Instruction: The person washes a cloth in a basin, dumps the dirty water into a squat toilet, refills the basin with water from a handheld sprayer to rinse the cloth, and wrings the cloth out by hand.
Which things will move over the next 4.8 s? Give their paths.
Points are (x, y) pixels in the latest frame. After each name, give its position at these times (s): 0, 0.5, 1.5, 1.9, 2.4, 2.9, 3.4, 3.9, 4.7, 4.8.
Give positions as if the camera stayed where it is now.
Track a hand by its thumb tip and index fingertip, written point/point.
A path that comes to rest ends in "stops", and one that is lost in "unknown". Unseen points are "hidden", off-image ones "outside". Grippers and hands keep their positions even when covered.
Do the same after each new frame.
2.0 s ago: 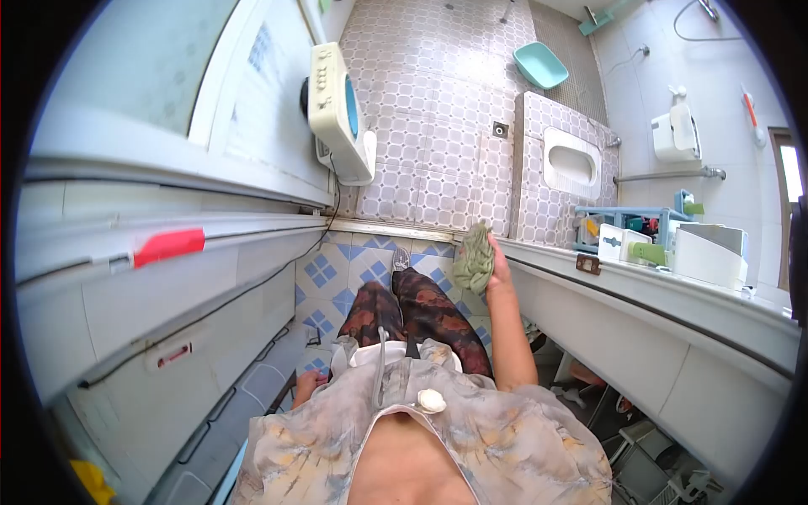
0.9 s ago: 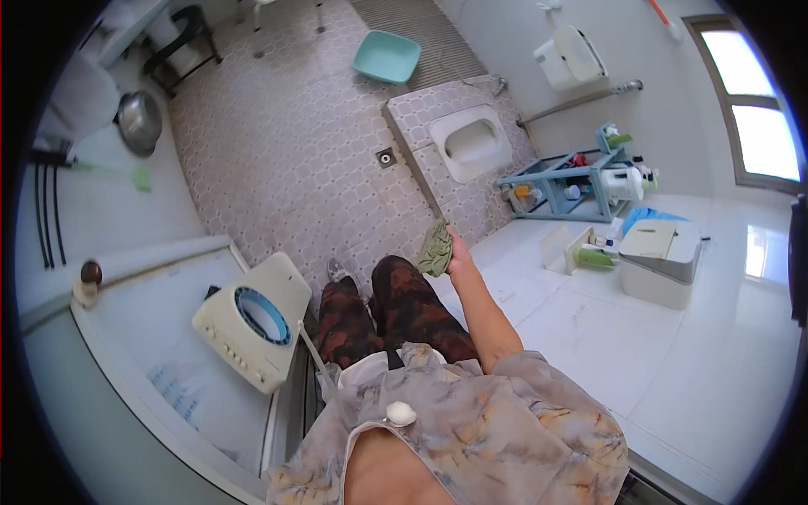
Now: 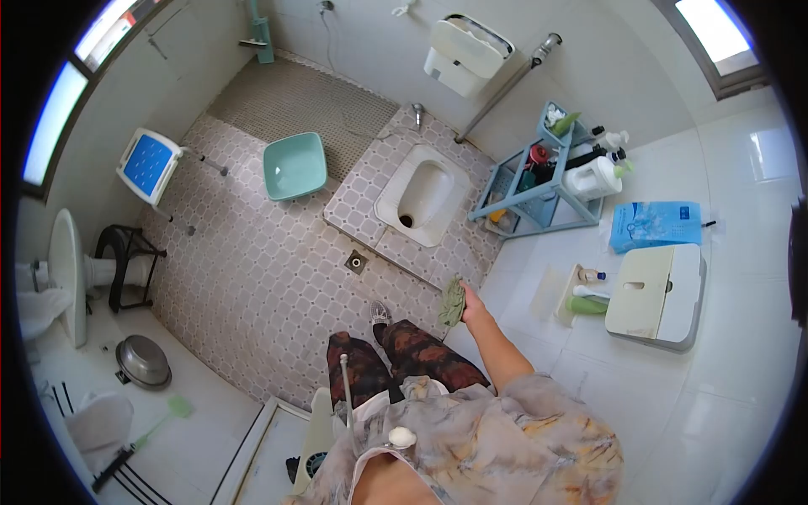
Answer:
green cloth: (451, 302) (444, 297) (365, 231) (316, 193) (298, 163) (291, 169) (291, 174) (285, 178) (293, 172) (294, 178)
left hand: (352, 408)/(351, 405) (277, 399)/(277, 391) (233, 323)/(238, 330) (206, 261)/(210, 268) (255, 191)/(259, 194) (291, 178)/(285, 174) (297, 185)/(285, 187) (278, 180)/(286, 177) (284, 178)/(287, 185) (284, 177)/(288, 186)
right hand: (458, 281)/(448, 283) (459, 277)/(447, 273) (375, 211)/(365, 213) (327, 175)/(318, 178) (300, 147)/(299, 153) (299, 170)/(298, 160) (304, 168)/(302, 164) (287, 180)/(286, 179) (293, 162)/(294, 155) (294, 174)/(292, 169)

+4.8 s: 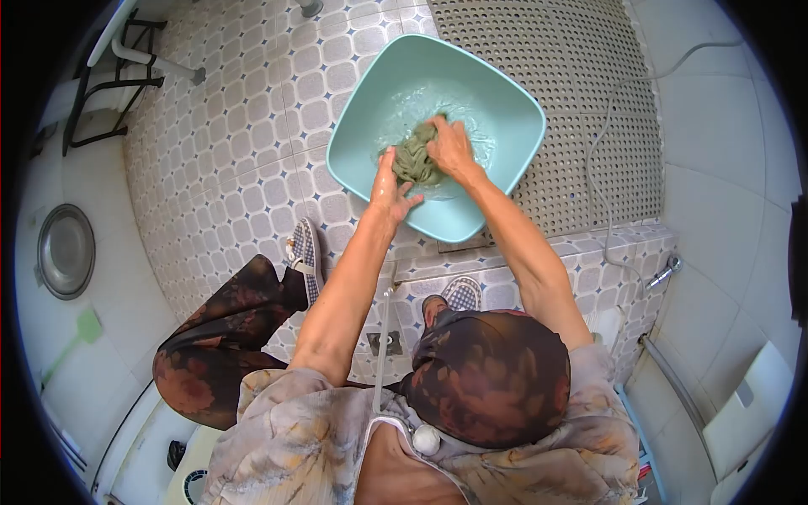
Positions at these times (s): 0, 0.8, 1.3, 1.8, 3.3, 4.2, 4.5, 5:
green cloth: (415, 154) (431, 157) (432, 138) (417, 141) (406, 114) (399, 183) (420, 165) (438, 96)
left hand: (392, 146)/(391, 156) (412, 131)/(426, 134) (387, 151)/(376, 142) (398, 142)/(385, 151) (366, 119)/(361, 124) (401, 136)/(420, 135) (408, 149)/(415, 153) (371, 121)/(370, 122)
right hand: (424, 143)/(431, 126) (444, 118)/(448, 126) (464, 132)/(468, 112) (437, 146)/(438, 123) (441, 88)/(455, 84) (393, 136)/(400, 139) (441, 138)/(446, 144) (491, 94)/(492, 88)

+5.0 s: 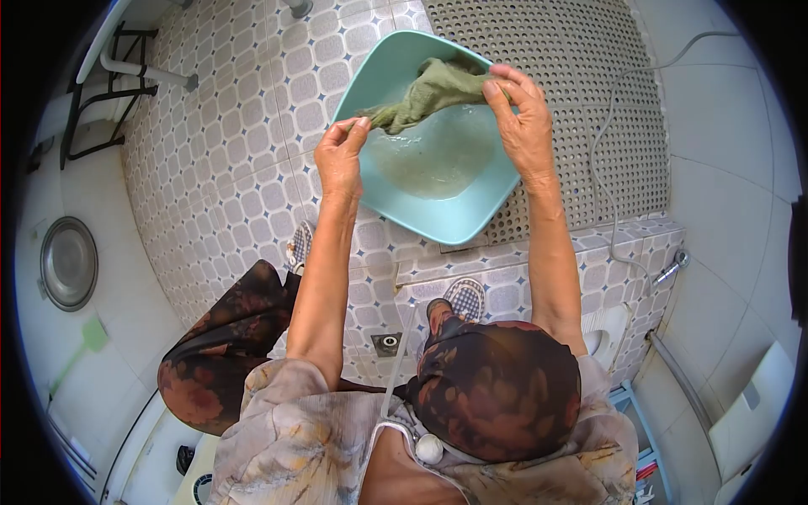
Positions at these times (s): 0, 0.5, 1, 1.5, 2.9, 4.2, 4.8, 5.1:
green cloth: (432, 93) (427, 137) (427, 157) (427, 139) (437, 105) (400, 183) (436, 161) (435, 166)
left hand: (364, 122)/(363, 123) (396, 158)/(390, 147) (399, 173)/(414, 142) (383, 129)/(383, 120) (404, 124)/(398, 110) (387, 141)/(419, 156) (414, 136)/(444, 129) (450, 151)/(456, 160)
right hand: (486, 89)/(488, 83) (436, 134)/(451, 132) (426, 196)/(442, 180) (468, 109)/(473, 104) (479, 121)/(472, 106) (401, 160)/(407, 154) (462, 116)/(442, 116) (422, 130)/(426, 129)

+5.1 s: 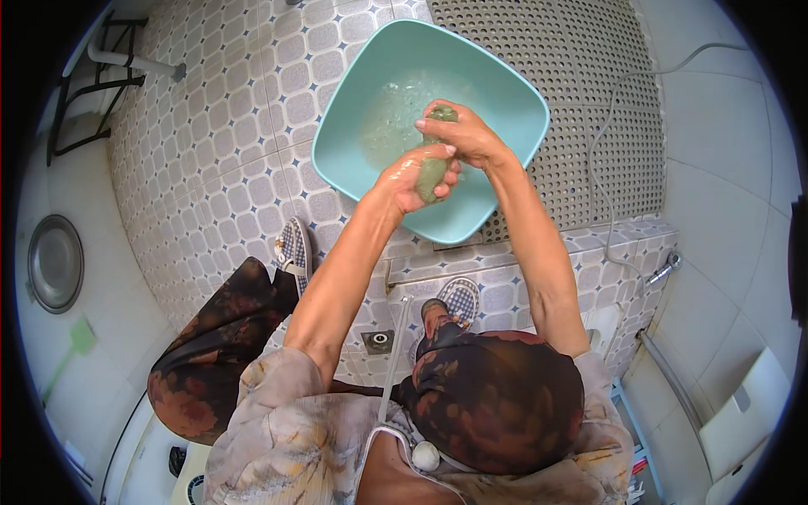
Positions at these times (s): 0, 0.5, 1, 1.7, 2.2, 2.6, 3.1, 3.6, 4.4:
green cloth: (434, 164) (459, 167) (449, 178) (403, 129) (374, 102) (355, 57) (552, 76) (706, 272) (675, 422)
teal plastic basin: (431, 130) (431, 130) (431, 130) (431, 130) (448, 140) (450, 134) (589, 200) (616, 304) (582, 340)
left hand: (450, 148)/(456, 158) (466, 146)/(485, 167) (466, 160)/(475, 167) (447, 180)/(433, 160) (363, 131)/(357, 100) (374, 93)/(363, 70) (561, 119)/(549, 83) (696, 293)/(693, 264) (669, 434)/(667, 418)
right hand: (421, 125)/(426, 125) (477, 116)/(456, 94) (435, 124)/(419, 123) (434, 128)/(431, 133) (509, 188)/(538, 172) (486, 202)/(482, 194) (599, 283)/(594, 267) (574, 353)/(574, 336) (538, 382)/(539, 365)

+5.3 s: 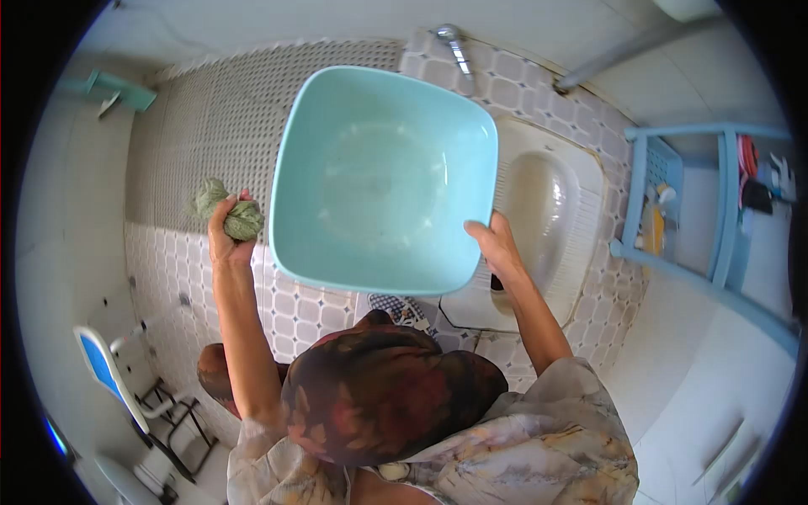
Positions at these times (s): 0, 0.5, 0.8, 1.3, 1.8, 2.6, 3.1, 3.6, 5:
green cloth: (229, 211) (217, 271) (250, 250) (287, 213) (301, 212) (303, 206) (294, 209) (291, 210) (279, 207)
teal plastic basin: (384, 181) (288, 194) (287, 191) stops
chrome handheld sprayer: (454, 48) (454, 48) (454, 48) (454, 48) (454, 48) (454, 48) (454, 48) (443, 45) (289, 188)
left hand: (232, 198)/(234, 194) (225, 258)/(225, 257) (256, 239)/(260, 239) (291, 201)/(295, 201) (306, 202)/(310, 203) (307, 194)/(312, 193) (299, 200)/(304, 200) (296, 201)/(301, 201) (280, 189)/(287, 190)
right hand: (471, 225)/(463, 211) (340, 182)/(348, 173) (334, 175)/(342, 171) (245, 114)/(253, 103) unknown

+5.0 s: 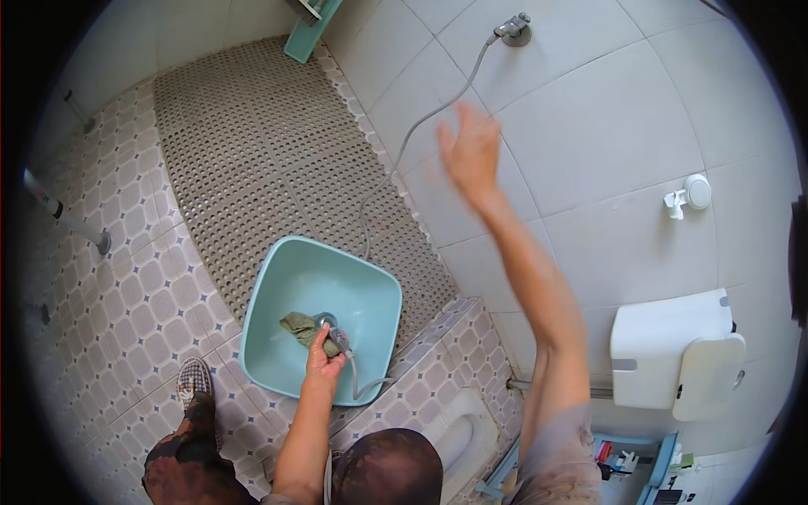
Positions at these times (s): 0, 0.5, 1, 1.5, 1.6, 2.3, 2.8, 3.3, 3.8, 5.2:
green cloth: (307, 332) (308, 330) (309, 331) (309, 328) (308, 329) (320, 329) (327, 319) (336, 324) (343, 327) (342, 338)
chrome handheld sprayer: (333, 332) (336, 332) (336, 330) (338, 329) (337, 328) (346, 333) (352, 322) (374, 313) (403, 315) (394, 318)
left hand: (327, 325)/(324, 327) (330, 325)/(329, 327) (331, 324)/(329, 326) (332, 322)/(331, 325) (330, 323)/(332, 326) (331, 342)/(331, 340) (328, 336)/(317, 323) (358, 343)/(350, 339) (352, 327)/(345, 327) (368, 324)/(366, 314)
right hand: (441, 125)/(455, 104) (519, 21)/(524, 15) (524, 22)/(529, 21) (412, 177)/(426, 172) (366, 286)/(374, 280) (354, 345)/(355, 333) (366, 346)/(365, 329) (377, 341)/(384, 323) (410, 338)/(416, 322) (400, 341)/(405, 326)

